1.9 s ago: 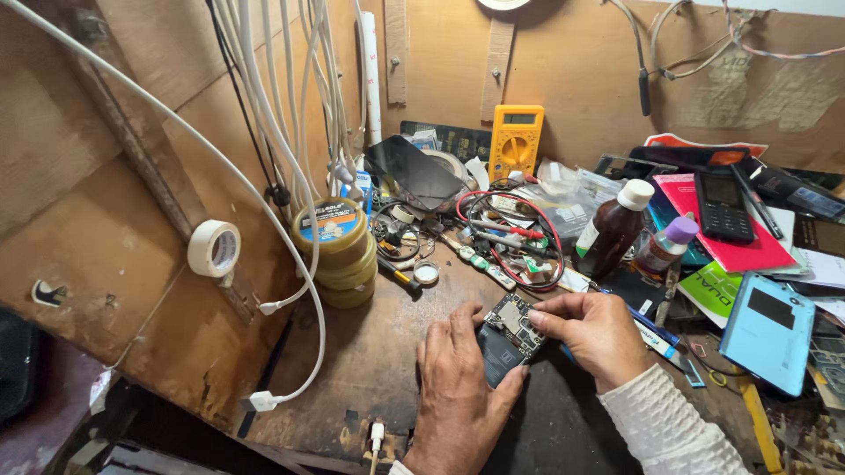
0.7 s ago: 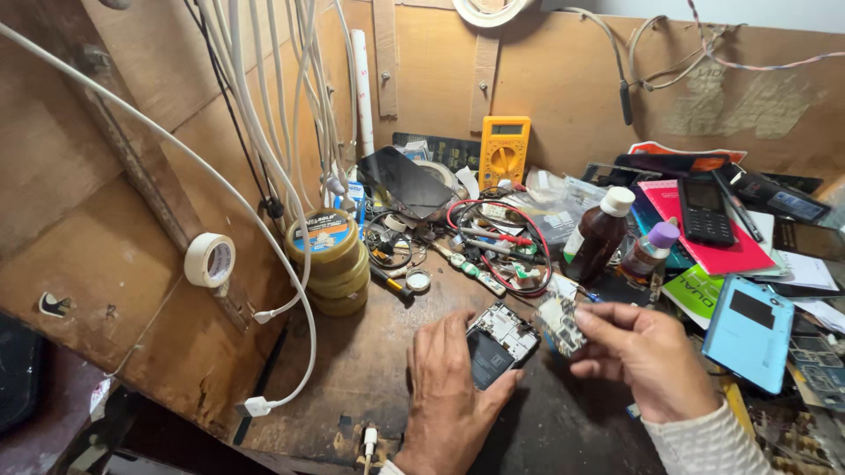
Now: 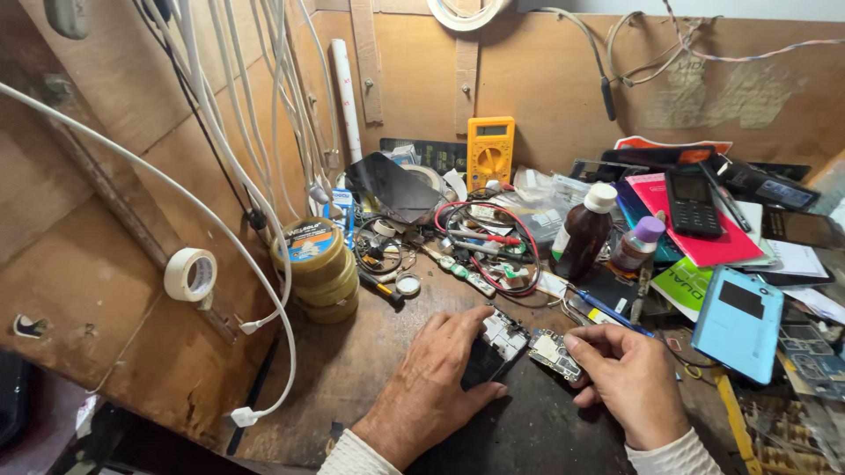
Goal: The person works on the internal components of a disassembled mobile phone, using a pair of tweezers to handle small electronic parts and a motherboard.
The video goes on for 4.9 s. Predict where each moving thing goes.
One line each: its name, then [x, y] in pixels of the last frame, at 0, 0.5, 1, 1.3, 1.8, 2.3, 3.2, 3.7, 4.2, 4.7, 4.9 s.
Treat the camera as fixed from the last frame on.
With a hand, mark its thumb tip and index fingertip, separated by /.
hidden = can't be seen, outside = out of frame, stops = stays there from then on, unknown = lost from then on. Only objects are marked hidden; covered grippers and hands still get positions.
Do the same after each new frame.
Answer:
opened black smartphone with exposed battery: [483, 359] [483, 355] [481, 344] [478, 340] [477, 337] [471, 339] [469, 345] stops
phone motherboard: [557, 356] [557, 350] [553, 353] [553, 353] [552, 351] [510, 335] [496, 326] [496, 324] [499, 336] [494, 326] [489, 325]
left hand: [498, 395]/[486, 308] [498, 386]/[477, 308] [499, 382]/[494, 339] [497, 379]/[488, 344] [493, 376]/[483, 342] stops
right hand: [572, 342]/[571, 340] [567, 336]/[571, 341] [563, 337]/[566, 340] [560, 339]/[565, 341] [538, 375]/[568, 331] [505, 358]/[526, 317] [494, 350]/[510, 313] [493, 351]/[508, 308] [501, 366]/[517, 324] [495, 349]/[513, 313] [493, 353]/[505, 316]

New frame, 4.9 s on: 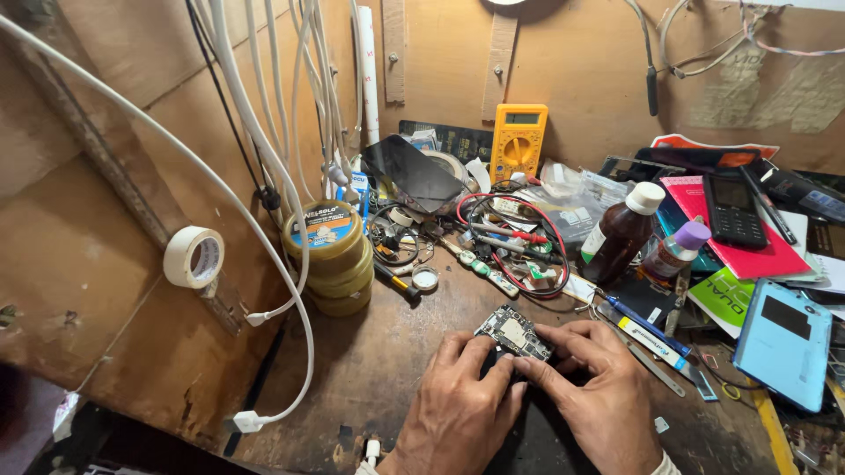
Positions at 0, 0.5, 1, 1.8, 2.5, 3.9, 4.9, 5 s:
opened black smartphone with exposed battery: [492, 358] [494, 360] [491, 359] [493, 360] [490, 361] [495, 366] [469, 326] [467, 326]
curved metal tweezers: [652, 365] [652, 365] [652, 365] [652, 365] [652, 365] [638, 349] [584, 329] [584, 331]
left hand: [519, 390]/[509, 360] [521, 390]/[511, 362] [519, 389]/[509, 361] [518, 390]/[511, 359] [518, 388]/[510, 357] [517, 398]/[507, 353] [527, 369]/[499, 295] [548, 386]/[511, 313]
right hand: [522, 366]/[536, 326] [524, 367]/[537, 323] [523, 368]/[536, 326] [518, 358]/[550, 303] [521, 357]/[526, 318] [641, 334]/[649, 329] [582, 337]/[578, 325] [578, 337]/[575, 326]

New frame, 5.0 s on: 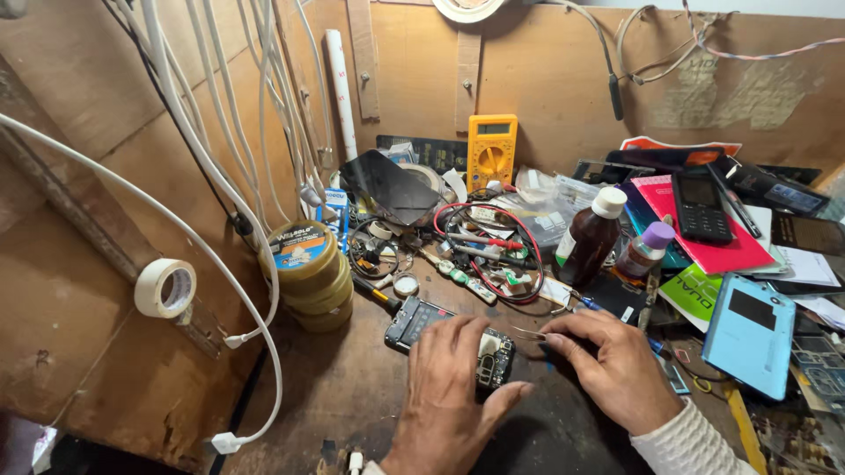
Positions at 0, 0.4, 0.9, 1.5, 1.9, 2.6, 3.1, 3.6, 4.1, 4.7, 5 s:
opened black smartphone with exposed battery: [438, 336] [443, 335] [445, 335] [445, 335] [445, 335] [443, 336] [450, 350] [457, 370] stops
phone motherboard: [491, 358] [494, 356] [493, 361] [492, 363] [492, 361] [490, 363] [484, 365] [493, 364] [494, 361] [488, 333] [480, 324]
curved metal tweezers: [548, 336] [540, 335] [535, 337] [530, 339] [534, 336] [544, 343] [587, 354] [588, 356] [632, 373] stops
left hand: [519, 392]/[481, 322] [503, 384]/[486, 336] [498, 385]/[483, 334] [497, 388]/[485, 334] [495, 390]/[487, 346] [502, 378]/[487, 330] [449, 392]/[469, 315] [487, 403]/[452, 314] [477, 425]/[438, 348] [455, 368]/[457, 346] [458, 365]/[460, 337]
right hand: [551, 340]/[549, 329] [546, 338]/[544, 327] [542, 339]/[535, 325] [538, 342]/[532, 329] [537, 342]/[535, 327] [552, 346]/[548, 334] [590, 359]/[589, 345] [585, 369]/[584, 347] [544, 392]/[549, 368] [529, 352]/[531, 324] [493, 329]/[495, 303]

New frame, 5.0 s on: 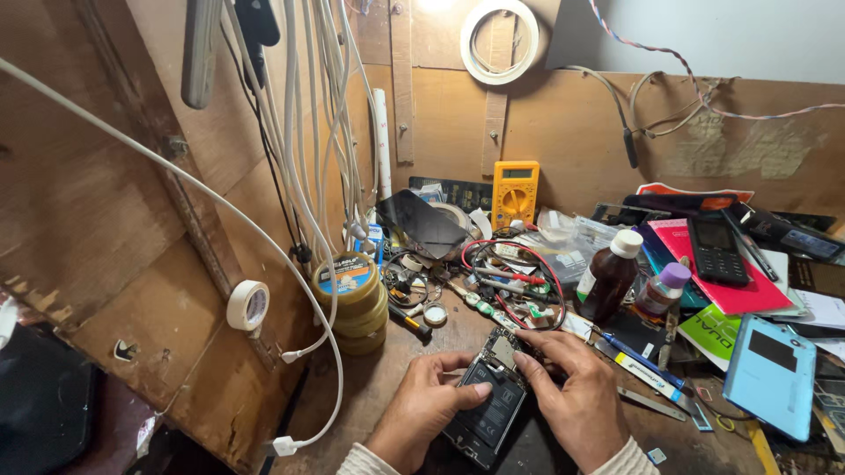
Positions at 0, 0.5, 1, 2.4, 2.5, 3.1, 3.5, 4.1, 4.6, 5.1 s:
opened black smartphone with exposed battery: [491, 398] [490, 398] [494, 403] [490, 418] [489, 415] [490, 419] [491, 420] [495, 426] [498, 431] [504, 426]
phone motherboard: [508, 352] [506, 355] [509, 362] [510, 372] [509, 369] [509, 372] [509, 373] [511, 379] [515, 385] [520, 380]
left hand: [487, 390]/[488, 365] [487, 392]/[493, 363] [488, 399]/[500, 368] [496, 359]/[503, 361] [498, 358]/[505, 359] [500, 360]/[504, 364] [500, 361]/[505, 362] [497, 368]/[500, 380] [502, 373]/[504, 377] [506, 373]/[509, 374]
right hand: [521, 357]/[522, 333] [517, 346]/[515, 330] [509, 352]/[504, 345] [529, 374]/[520, 371] [529, 373]/[519, 371] [524, 374]/[517, 371] [516, 377]/[513, 370] [507, 347]/[511, 354] [507, 356]/[510, 361] [531, 351]/[535, 348]

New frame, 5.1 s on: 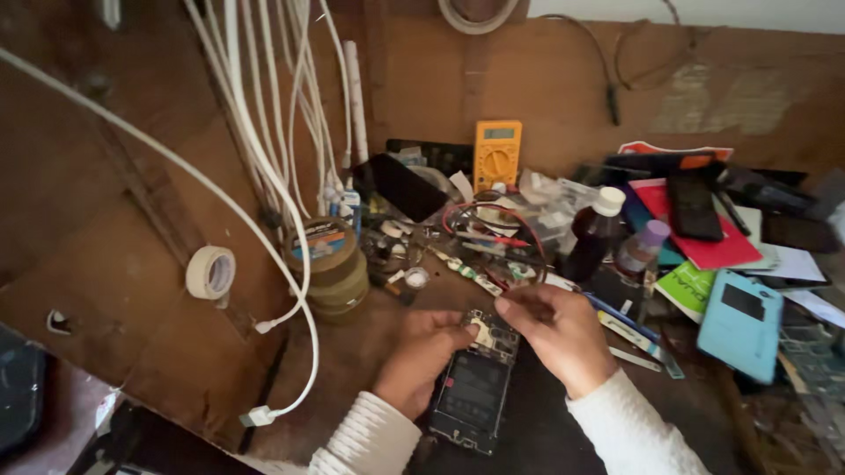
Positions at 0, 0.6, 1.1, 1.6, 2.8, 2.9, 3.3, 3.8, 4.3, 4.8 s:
opened black smartphone with exposed battery: [475, 381] [506, 387] stops
phone motherboard: [491, 336] [515, 340] stops
left hand: [477, 330]/[480, 331] [507, 332]/[513, 331] [503, 332]/[506, 331] [504, 334]/[510, 330] [501, 338]/[504, 331] [501, 338]/[503, 333] [501, 339]/[504, 333] [501, 340]/[501, 332] [498, 341]/[499, 339] [498, 342]/[495, 335]
right hand: [502, 307]/[506, 305] [526, 331]/[524, 333] [539, 340]/[528, 328] [538, 342]/[531, 327] [538, 325]/[533, 329] [539, 327]/[532, 328] [535, 327]/[532, 331] [533, 328]/[529, 331] [531, 330]/[526, 332] [561, 353]/[564, 328]

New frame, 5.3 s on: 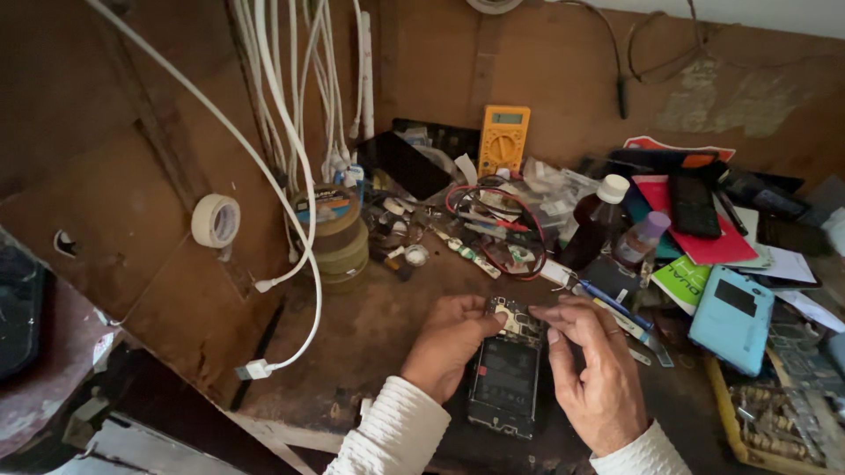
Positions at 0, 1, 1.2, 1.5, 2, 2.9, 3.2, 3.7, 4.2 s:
left hand: [502, 318]/[503, 317] [498, 320]/[499, 313] [497, 318]/[502, 312] [495, 317]/[496, 310] [495, 314]/[500, 306] [493, 315]/[496, 310] [493, 312]/[495, 303] [491, 311]/[495, 303] [489, 331]/[506, 297]
right hand: [553, 332]/[553, 313] [545, 336]/[534, 317] [549, 333]/[540, 315] [572, 330]/[571, 321] [542, 348]/[535, 336] [537, 357]/[529, 348] [540, 353]/[530, 342] [546, 350]/[535, 338] [533, 360]/[523, 330]

